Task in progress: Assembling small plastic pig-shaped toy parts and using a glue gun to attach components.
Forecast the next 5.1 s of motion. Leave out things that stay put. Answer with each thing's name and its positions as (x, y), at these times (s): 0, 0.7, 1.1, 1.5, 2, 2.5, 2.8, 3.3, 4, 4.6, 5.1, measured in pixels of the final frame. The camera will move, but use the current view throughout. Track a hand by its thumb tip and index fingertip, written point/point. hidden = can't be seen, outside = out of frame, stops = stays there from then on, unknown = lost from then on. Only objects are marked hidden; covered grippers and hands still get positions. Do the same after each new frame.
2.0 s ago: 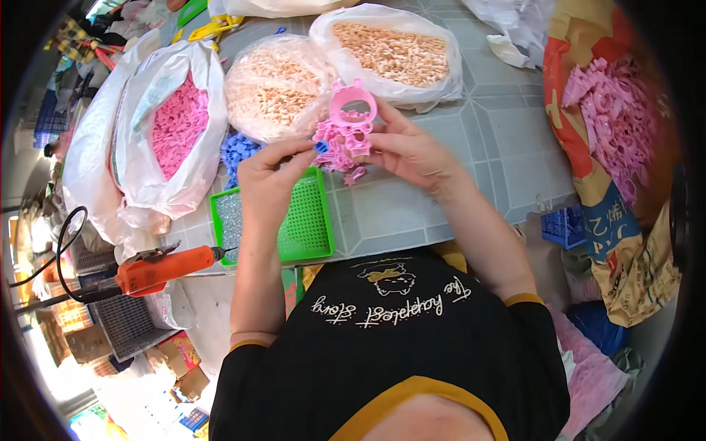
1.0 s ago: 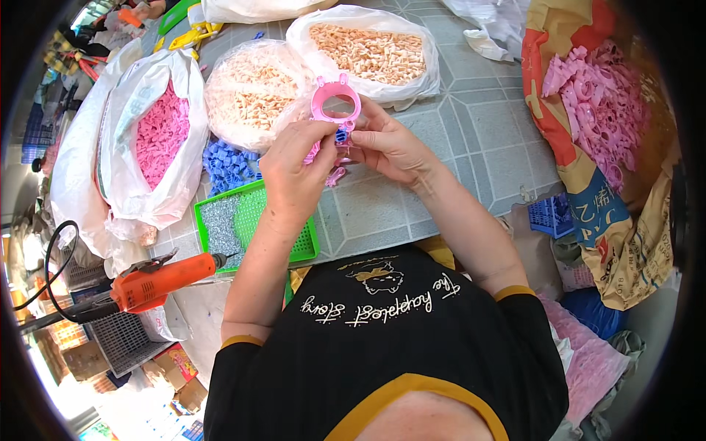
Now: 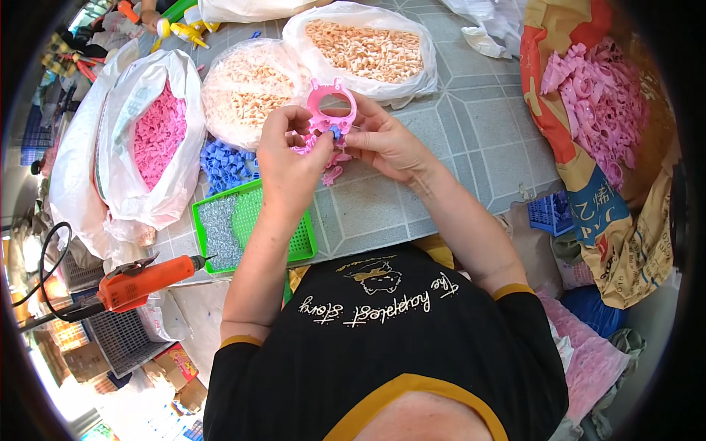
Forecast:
pink pig-shaped toy shell: (333, 119) (347, 100) (361, 83) (356, 95) (346, 104) (348, 104) (347, 103) (344, 102) (337, 107) (339, 104) (344, 103)
small blue plastic insert: (335, 131) (347, 117) (362, 100) (357, 113) (350, 120) (352, 120) (351, 120) (348, 119) (341, 125) (342, 121) (347, 119)
left hand: (324, 135)/(310, 117) (309, 118)/(283, 100) (320, 165)/(315, 153) (314, 161)/(315, 145) (241, 120)/(242, 113) (257, 114)/(260, 113) (265, 111)/(269, 108) (257, 106)/(258, 100) (325, 126)/(327, 116) (329, 123)/(328, 112) (331, 119)/(331, 108)
right hand: (345, 136)/(332, 91) (356, 121)/(343, 82) (375, 101)/(365, 70) (369, 110)/(356, 81) (361, 119)/(345, 86) (364, 118)/(348, 86) (363, 119)/(346, 86) (360, 115)/(342, 85) (352, 124)/(338, 86) (355, 121)/(342, 87) (359, 120)/(349, 81)

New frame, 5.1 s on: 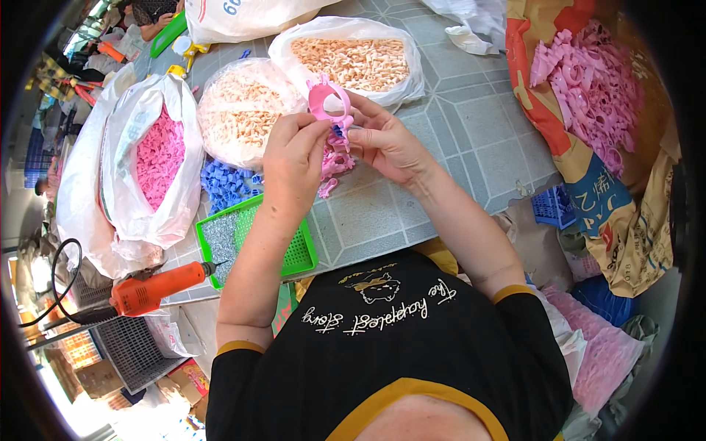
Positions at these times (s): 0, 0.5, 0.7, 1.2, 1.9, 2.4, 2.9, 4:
pink pig-shaped toy shell: (333, 116) (376, 116) (394, 133) (406, 124) (404, 129) (388, 136) (387, 152) (394, 167)
small blue plastic insert: (338, 131) (376, 135) (394, 152) (405, 140) (403, 145) (391, 154) (390, 162) (398, 182)
small beige toy limb: (332, 128) (368, 128) hidden hidden hidden hidden hidden hidden
left hand: (322, 133)/(321, 122) (362, 135)/(361, 121) (384, 148)/(383, 137) (348, 64)/(345, 56) (359, 68)/(359, 61) (383, 145)/(390, 136) (378, 152)/(390, 144) (328, 186)/(323, 181)
right hand: (349, 131)/(337, 93) (392, 136)/(377, 101) (406, 154)/(398, 118) (421, 139)/(408, 112) (417, 145)/(405, 119) (410, 145)/(389, 129) (411, 145)/(378, 141) (405, 174)/(396, 158)

